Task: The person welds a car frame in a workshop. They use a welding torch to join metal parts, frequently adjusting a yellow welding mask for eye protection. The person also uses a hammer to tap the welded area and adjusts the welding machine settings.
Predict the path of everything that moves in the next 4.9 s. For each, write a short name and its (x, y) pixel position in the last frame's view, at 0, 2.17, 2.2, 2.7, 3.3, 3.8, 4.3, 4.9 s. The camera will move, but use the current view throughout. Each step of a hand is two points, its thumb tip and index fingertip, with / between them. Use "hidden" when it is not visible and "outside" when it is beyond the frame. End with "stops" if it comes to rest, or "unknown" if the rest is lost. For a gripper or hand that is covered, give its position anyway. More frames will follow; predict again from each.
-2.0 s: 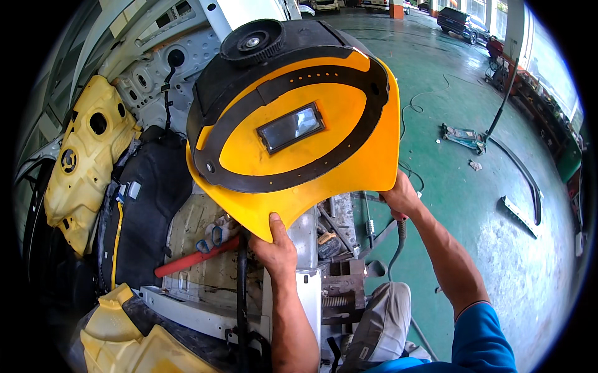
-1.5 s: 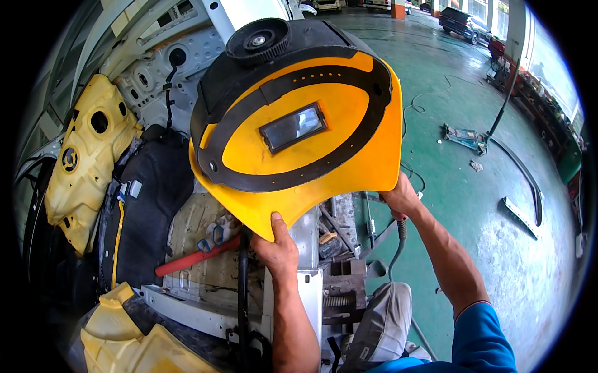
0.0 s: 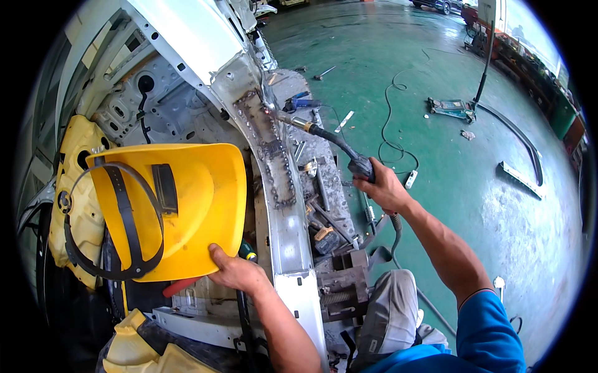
yellow welding mask: (173, 210) (253, 139) stops
welding torch with black handle: (355, 160) (376, 185) stops
left hand: (210, 246)/(202, 243) (252, 225)/(245, 219) (251, 225)/(246, 220) (252, 225)/(245, 218) (251, 225)/(248, 218) stops
right hand: (357, 183)/(366, 174) (349, 173)/(356, 163) (349, 173)/(356, 163) (351, 175)/(357, 165) stops

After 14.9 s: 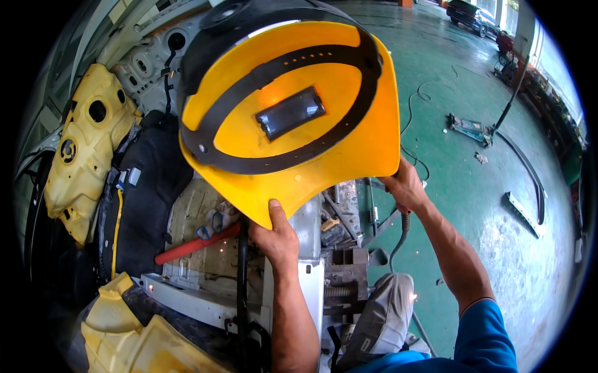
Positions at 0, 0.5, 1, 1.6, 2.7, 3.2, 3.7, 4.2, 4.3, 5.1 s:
yellow welding mask: (291, 112) (198, 175) (203, 178) (211, 171) (265, 119) (287, 105) (268, 113) (178, 152) (197, 138) (230, 126)
welding torch with black handle: (401, 184) (424, 175) (429, 202) (388, 159) (387, 145) (401, 181) (402, 175) (407, 159) (401, 155) (370, 135)
left hand: (273, 202)/(267, 193) (232, 214)/(220, 208) (234, 215)/(226, 212) (241, 213)/(231, 207) (269, 204)/(257, 194) (278, 201)/(273, 193) (268, 203)/(256, 194) (226, 199)/(221, 185) (230, 191)/(224, 176) (240, 194)/(231, 184)
right hand: (378, 173)/(388, 168) (422, 199)/(427, 192) (427, 229)/(433, 219) (388, 186)/(396, 176) (375, 159)/(386, 152) (381, 161)/(384, 149) (383, 167)/(393, 159) (405, 187)/(412, 172) (399, 183)/(406, 169) (370, 159)/(379, 151)

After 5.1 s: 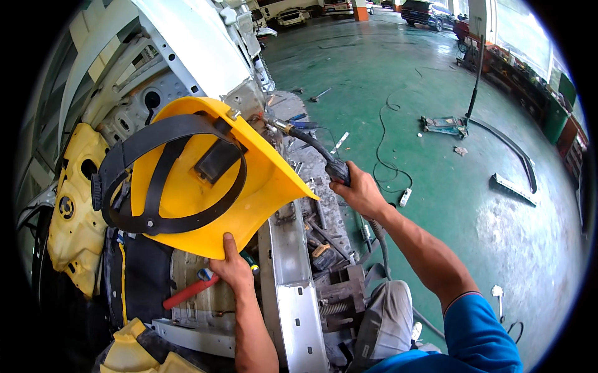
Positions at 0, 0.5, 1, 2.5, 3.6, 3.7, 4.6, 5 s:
yellow welding mask: (210, 177) (201, 174) (246, 132) (250, 137) stops
welding torch with black handle: (332, 162) (332, 161) (357, 195) (364, 198) (368, 198) stops
left hand: (228, 235)/(220, 227) (222, 231)/(215, 225) (248, 214)/(240, 205) (250, 218)/(243, 211) stops

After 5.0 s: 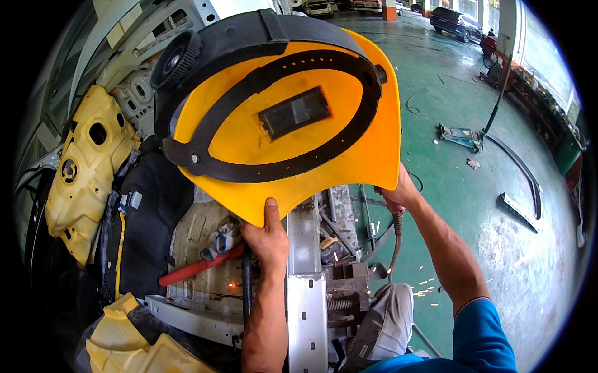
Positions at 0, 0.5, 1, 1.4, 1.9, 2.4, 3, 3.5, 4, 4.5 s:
yellow welding mask: (287, 116) (286, 117) (285, 118) (284, 118) (285, 118) (284, 119) (284, 119) (281, 119) (187, 159) (173, 240)
welding torch with black handle: (393, 194) (393, 195) (392, 195) (391, 196) (391, 195) (391, 194) (391, 194) (390, 192) (406, 175) (424, 233)
right hand: (368, 172)/(376, 170) (368, 171)/(375, 169) (367, 172)/(374, 170) (366, 172)/(375, 171) (368, 171)/(375, 171) (366, 170)/(375, 170) (368, 171)/(375, 170) (366, 171)/(374, 170) (406, 203)/(411, 197) (429, 261)/(434, 244)

